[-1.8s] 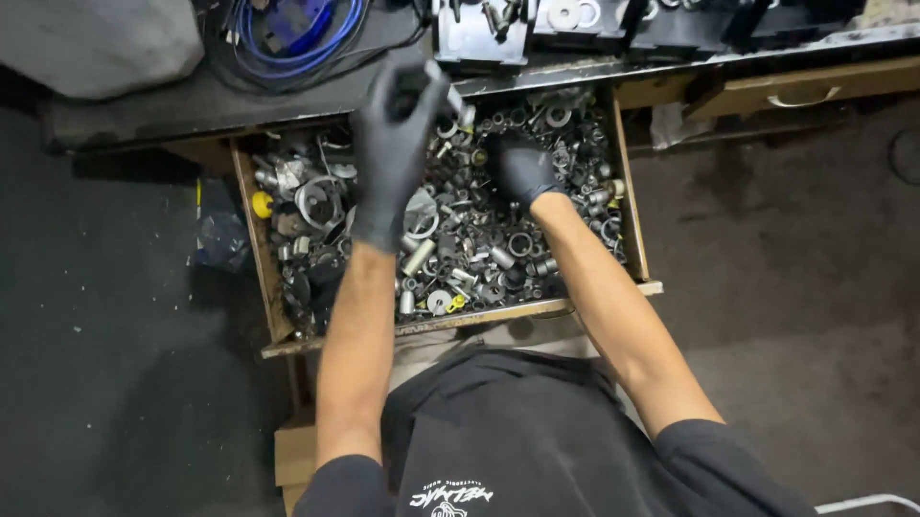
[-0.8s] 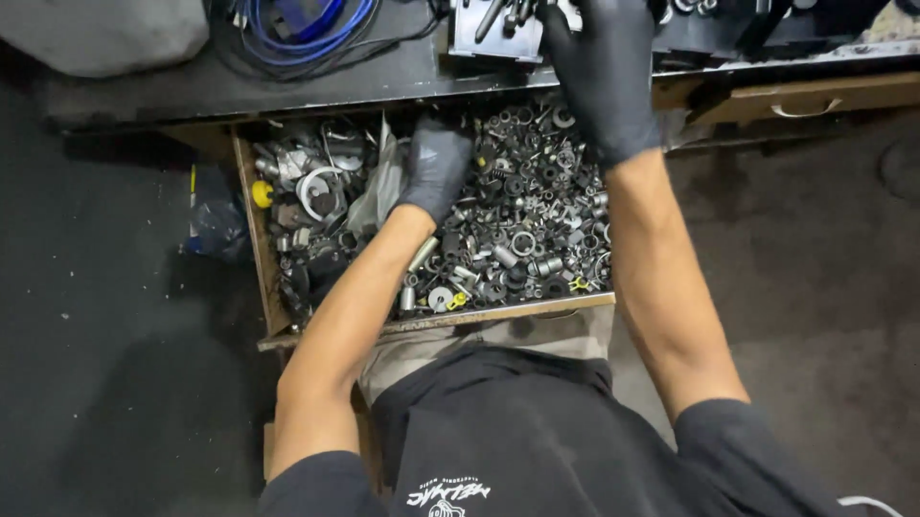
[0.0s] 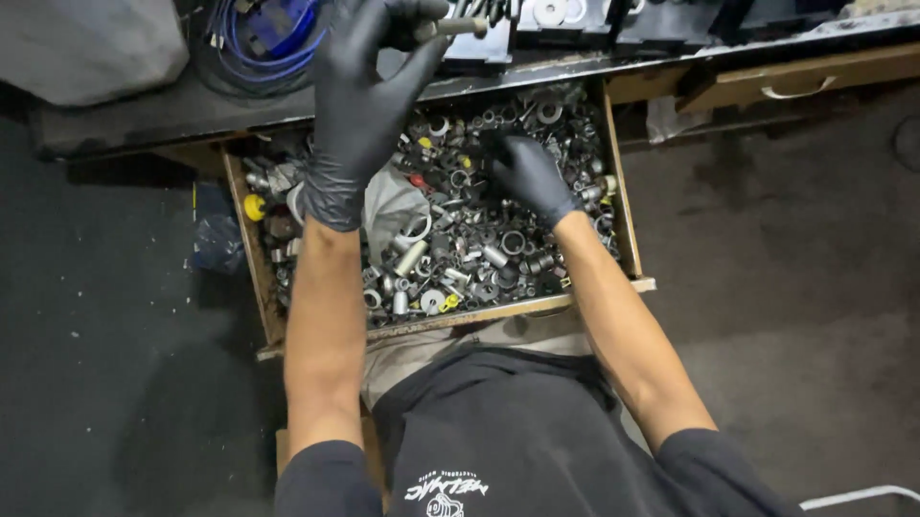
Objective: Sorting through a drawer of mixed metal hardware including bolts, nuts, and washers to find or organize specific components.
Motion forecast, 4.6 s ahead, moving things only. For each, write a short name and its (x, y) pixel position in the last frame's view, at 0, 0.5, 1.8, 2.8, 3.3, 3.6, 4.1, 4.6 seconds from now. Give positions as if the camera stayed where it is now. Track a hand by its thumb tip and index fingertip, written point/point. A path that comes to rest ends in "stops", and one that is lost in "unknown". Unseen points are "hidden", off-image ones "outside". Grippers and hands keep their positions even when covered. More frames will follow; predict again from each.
long hex bolt: (453, 27) hidden outside stops
small metal fitting: hidden hidden hidden hidden hidden (608, 179) (635, 173) hidden
right hand: (495, 161)/(490, 138) (513, 168)/(515, 150) (772, 39)/(772, 39) (605, 183)/(606, 162) (586, 177)/(591, 158) (613, 188)/(618, 163) (632, 182)/(645, 159) outside

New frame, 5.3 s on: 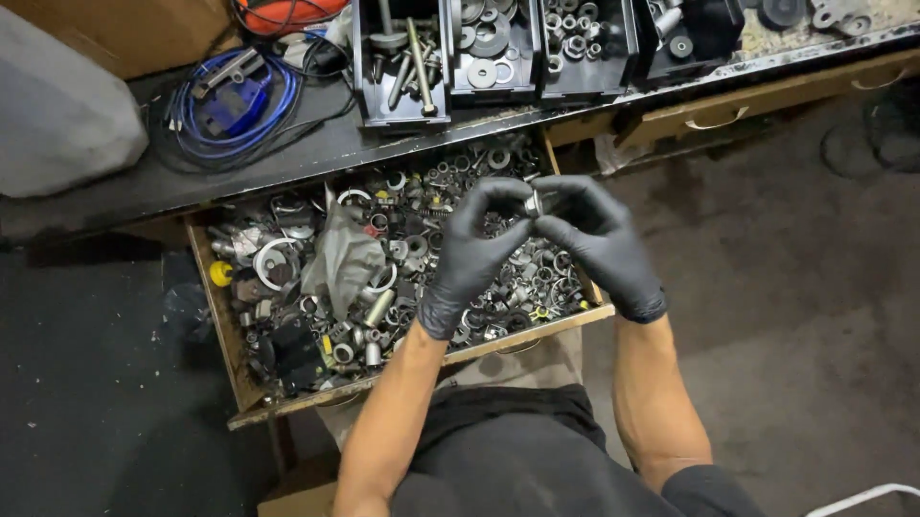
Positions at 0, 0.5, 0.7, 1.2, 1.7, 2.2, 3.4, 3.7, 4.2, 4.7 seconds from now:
shiny flanged nut: (533, 204) (560, 191) hidden hidden hidden hidden hidden hidden hidden hidden
small dark nut: hidden hidden hidden hidden hidden hidden (504, 256) (516, 229) hidden hidden
left hand: (539, 219)/(528, 189) (473, 295)/(469, 257) (504, 321)/(510, 289) (517, 318)/(516, 274) (486, 280)/(480, 274) (478, 261)/(469, 243) (493, 274)/(503, 246) (480, 278)/(478, 228) (455, 294)/(449, 255) (442, 203)/(441, 202)
right hand: (532, 223)/(537, 180) (554, 205)/(559, 171) (592, 90)/(609, 63) (590, 166)/(589, 141) (536, 220)/(541, 224) (520, 262)/(515, 237) (493, 263)/(492, 246) (516, 238)/(508, 209) (591, 119)/(591, 104) (552, 189)/(544, 166)

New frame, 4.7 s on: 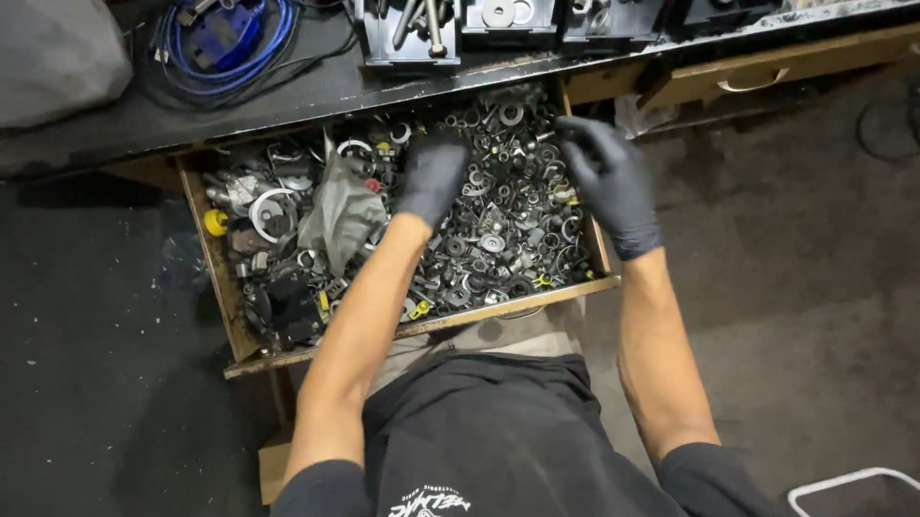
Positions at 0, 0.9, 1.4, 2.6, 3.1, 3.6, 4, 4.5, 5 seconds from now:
round flanged metal bushing: hidden hidden hidden hidden hidden hidden hidden (472, 170) (518, 192)
left hand: (447, 161)/(446, 160) (484, 225)/(473, 188) (433, 136)/(433, 138) (570, 87)/(560, 74) (489, 171)/(485, 157) (453, 244)/(456, 217) (457, 248)/(447, 245) (454, 254)/(449, 243) (451, 175)/(450, 180)
right hand: (566, 147)/(559, 119) (491, 202)/(487, 194) (613, 47)/(620, 37) (493, 167)/(493, 155) (529, 158)/(533, 146) outside/(561, 4) (455, 176)/(453, 157) (465, 182)/(470, 130) (528, 192)/(517, 170)

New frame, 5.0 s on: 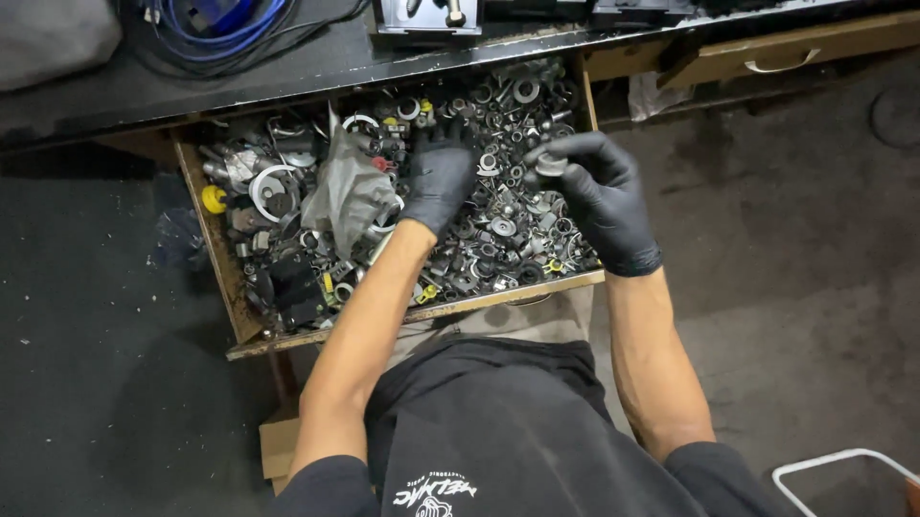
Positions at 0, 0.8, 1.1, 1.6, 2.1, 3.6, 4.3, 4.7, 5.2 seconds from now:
round flanged metal bushing: (551, 165) (580, 202) (580, 220) (608, 180) hidden hidden hidden hidden hidden
metal sleeve with yellow end: hidden hidden hidden hidden (469, 142) (476, 173) hidden hidden hidden
left hand: (470, 147)/(469, 153) (462, 165)/(459, 153) (467, 165)/(461, 149) (466, 166)/(462, 153) (468, 153)/(460, 158) (485, 182)/(451, 111) (485, 169)/(457, 110) (448, 203)/(441, 159) (494, 193)/(472, 157)
right hand: (563, 165)/(549, 142) (546, 228)/(584, 213) (554, 246)/(607, 206) (601, 183)/(620, 162) unknown

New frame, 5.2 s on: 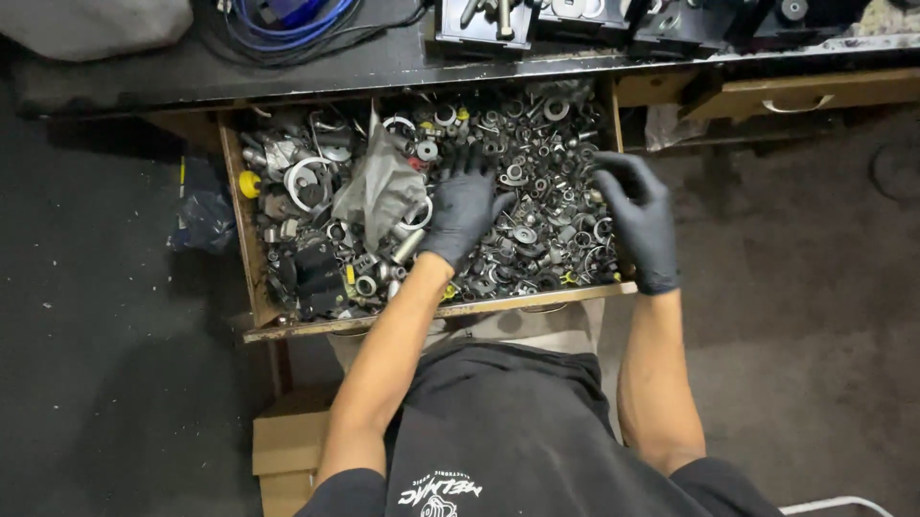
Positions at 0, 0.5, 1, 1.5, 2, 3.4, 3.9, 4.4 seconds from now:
silver hex fitting nut: hidden hidden (538, 193) (541, 211) (543, 230) (532, 247) (546, 257) (546, 242)
small yellow plastic plug: hidden hidden hidden hidden hidden (544, 245) (577, 246) (572, 198)
left hand: (513, 199)/(494, 162) (498, 239)/(491, 203) (524, 203)/(519, 169) (537, 216)/(546, 186) (544, 240)/(546, 217) (531, 249)/(539, 230) (537, 261)/(540, 255) (553, 247)/(541, 230)
right hand: (593, 171)/(593, 153) (503, 126)/(506, 127) (543, 192)/(531, 170) (546, 216)/(548, 198) (549, 238)/(555, 225) (544, 245)/(545, 223) (593, 244)/(581, 235) (572, 194)/(587, 195)

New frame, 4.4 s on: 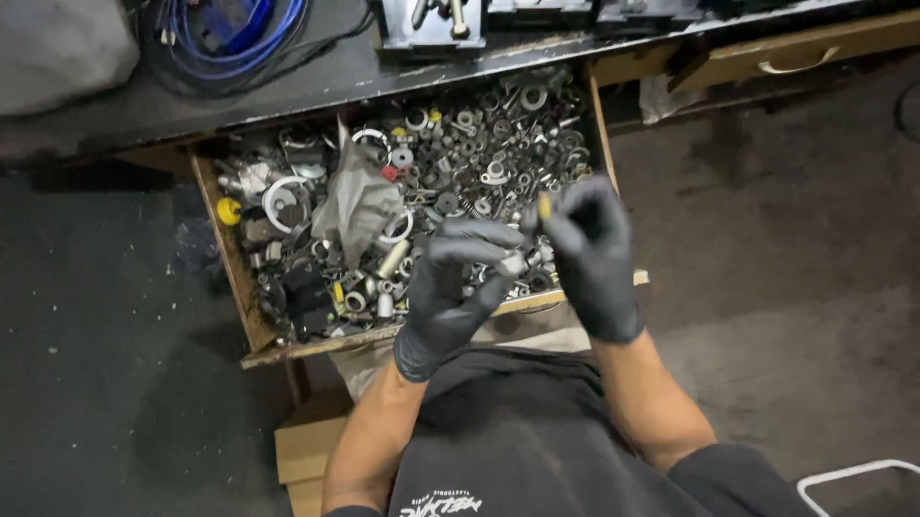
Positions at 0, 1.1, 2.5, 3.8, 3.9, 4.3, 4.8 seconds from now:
silver hex fitting nut: (512, 264) (524, 223) hidden hidden hidden hidden hidden
small black ring part: hidden hidden (478, 138) (507, 205) (531, 202) hidden hidden
crumpled grey plastic bag: (358, 200) (358, 200) (358, 200) (358, 200) (358, 200) (358, 200) (290, 213)
left hand: (520, 268)/(504, 253) (517, 235)/(512, 210) (488, 160)/(487, 132) (511, 214)/(512, 213) (496, 221)/(499, 215) (512, 228)/(496, 187) (388, 235)/(383, 214)
right hand: (544, 204)/(561, 203) (513, 234)/(516, 192) (495, 184)/(492, 141) (516, 218)/(500, 192) (529, 216)/(514, 182) (685, 33)/(684, 1) (533, 207)/(535, 169)

